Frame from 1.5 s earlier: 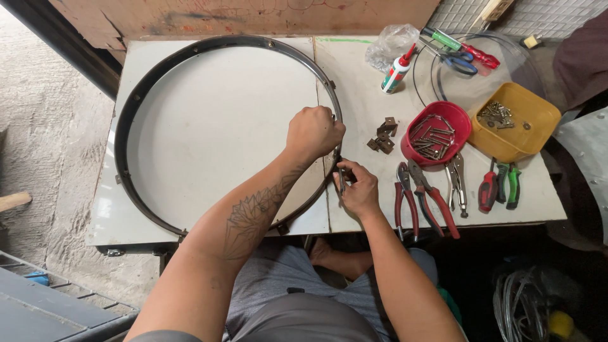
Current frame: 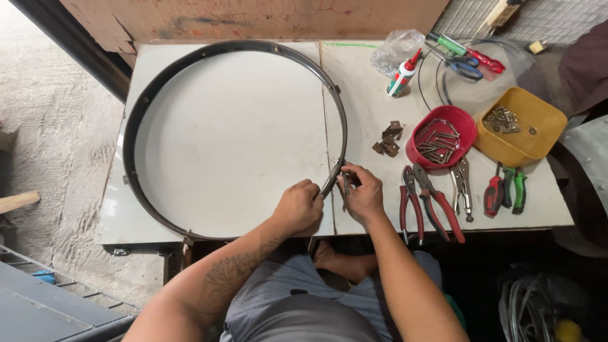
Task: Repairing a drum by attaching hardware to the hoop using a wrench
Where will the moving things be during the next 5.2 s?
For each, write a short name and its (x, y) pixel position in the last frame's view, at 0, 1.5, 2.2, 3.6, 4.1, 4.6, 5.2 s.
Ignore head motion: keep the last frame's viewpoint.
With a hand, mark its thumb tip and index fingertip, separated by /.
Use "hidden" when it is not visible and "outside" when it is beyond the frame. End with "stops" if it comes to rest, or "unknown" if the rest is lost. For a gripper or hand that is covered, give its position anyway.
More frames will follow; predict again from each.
black metal drum hoop: (235, 141) (259, 126) stops
long thin metal wrench: (329, 183) (342, 165) (334, 150) (340, 165) (356, 146) (349, 154) (340, 164)
short metal wrench: (346, 185) (361, 177) (359, 178) stops
left hand: (321, 197)/(315, 199) (340, 168)/(328, 172) (338, 151)/(324, 157) (341, 176)/(326, 180) (356, 146)/(344, 149) (363, 149)/(349, 155) (337, 177)/(324, 184)
right hand: (338, 178)/(344, 172) (357, 171)/(362, 162) (356, 173)/(361, 165) stops

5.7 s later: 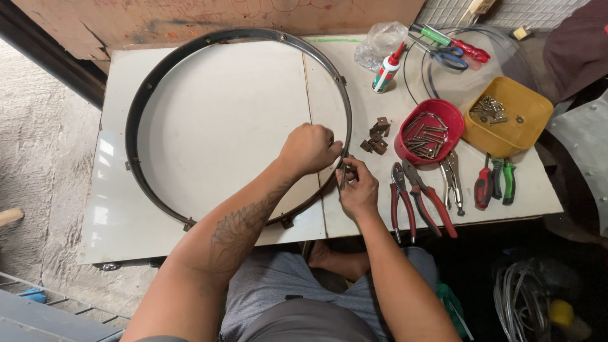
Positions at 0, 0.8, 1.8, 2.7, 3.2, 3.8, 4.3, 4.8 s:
long thin metal wrench: (335, 146) (332, 169) (342, 137) (328, 169) (333, 153) (330, 164) (328, 173) (334, 173)
left hand: (338, 145)/(325, 151) (327, 186)/(319, 187) (346, 136)/(331, 144) (321, 182)/(310, 186) (328, 152)/(316, 161) (342, 149)/(329, 159) (322, 191)/(312, 197) (328, 194)/(321, 196)

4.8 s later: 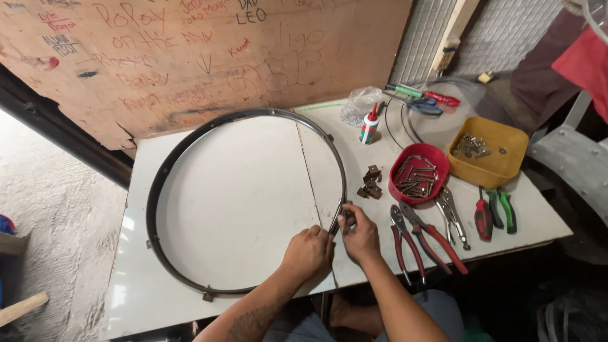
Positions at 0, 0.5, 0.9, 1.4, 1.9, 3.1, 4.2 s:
long thin metal wrench: (334, 220) (324, 209) (339, 198) (339, 185) (341, 204) (339, 187) (336, 221)
left hand: (331, 241)/(326, 244) (323, 216)/(314, 225) (334, 193)/(325, 202) (340, 184)/(331, 193) (339, 202)/(331, 211) (342, 186)/(328, 196) (331, 242)/(322, 241)

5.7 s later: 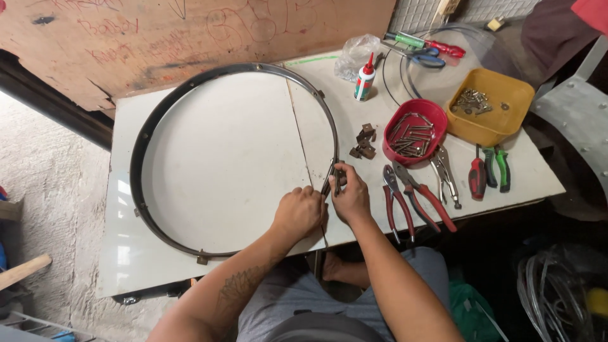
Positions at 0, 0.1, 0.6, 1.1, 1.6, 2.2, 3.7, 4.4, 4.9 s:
long thin metal wrench: (327, 181) (327, 181) (314, 168) (329, 148) (327, 162) (325, 179) hidden (323, 179) (325, 183)
left hand: (321, 203)/(314, 202) (320, 206)/(312, 203) (312, 173)/(303, 184) (325, 138)/(317, 146) (337, 152)/(327, 160) (320, 200)/(312, 202) (326, 156)/(317, 167) (320, 200)/(312, 200) (320, 201)/(313, 207)

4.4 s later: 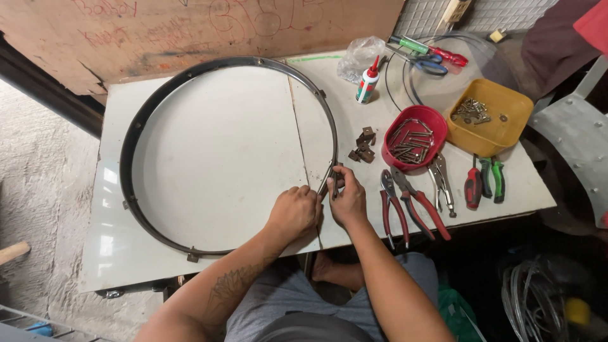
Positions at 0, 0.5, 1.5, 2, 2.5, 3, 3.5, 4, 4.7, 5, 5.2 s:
black metal drum hoop: (228, 157) (227, 159) (210, 161) (210, 163) (208, 169) (217, 170) (220, 167) (212, 169) (207, 171) (210, 171) (216, 170)
long thin metal wrench: (324, 181) (325, 184) (231, 250) (240, 249) (240, 250) (244, 253) (257, 252) (257, 243) (287, 218) (292, 228) (294, 233)
short metal wrench: (335, 183) (336, 186) (357, 187) (343, 170) (336, 168) (337, 170) (353, 169) (348, 167) (340, 146) (349, 156) (353, 165)
left hand: (319, 201)/(311, 201) (319, 203)/(311, 208) (215, 255)/(211, 256) (223, 254)/(221, 256) (223, 258)/(219, 261) (228, 258)/(223, 260) (239, 260)/(238, 264) (239, 253)/(241, 255) (274, 232)/(276, 231) (281, 244)/(280, 245) (284, 247)/(283, 247)
right hand: (331, 178)/(336, 170) (330, 179)/(334, 170) (352, 184)/(349, 179) (334, 168)/(333, 163) (327, 167)/(326, 164) (330, 168)/(330, 164) (346, 166)/(344, 162) (337, 165)/(335, 161) (329, 152)/(329, 151) (336, 162)/(337, 158) (341, 170)/(344, 164)

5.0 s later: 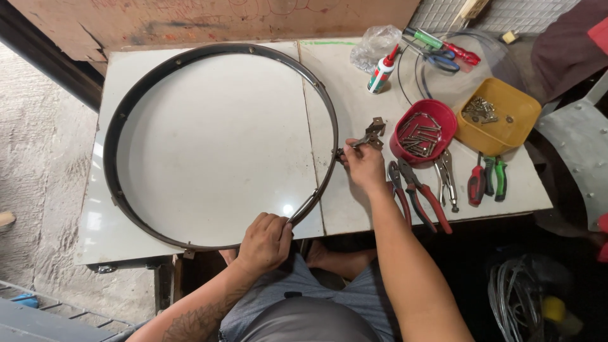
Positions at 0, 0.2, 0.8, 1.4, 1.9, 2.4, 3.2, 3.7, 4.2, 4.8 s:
black metal drum hoop: (220, 146) (227, 146) (229, 147) stops
long thin metal wrench: (301, 209) (303, 215) (310, 214) (301, 201) (325, 171) (347, 144) (332, 174) hidden hidden (328, 164)
left hand: (289, 224)/(288, 225) (292, 228)/(291, 227) (298, 229)/(297, 229) (292, 212)/(287, 214) (336, 145)/(327, 148) (353, 119)/(342, 125) (320, 191)/(314, 194) (338, 146)/(328, 148) (343, 162)/(332, 165) (319, 167)/(308, 174)

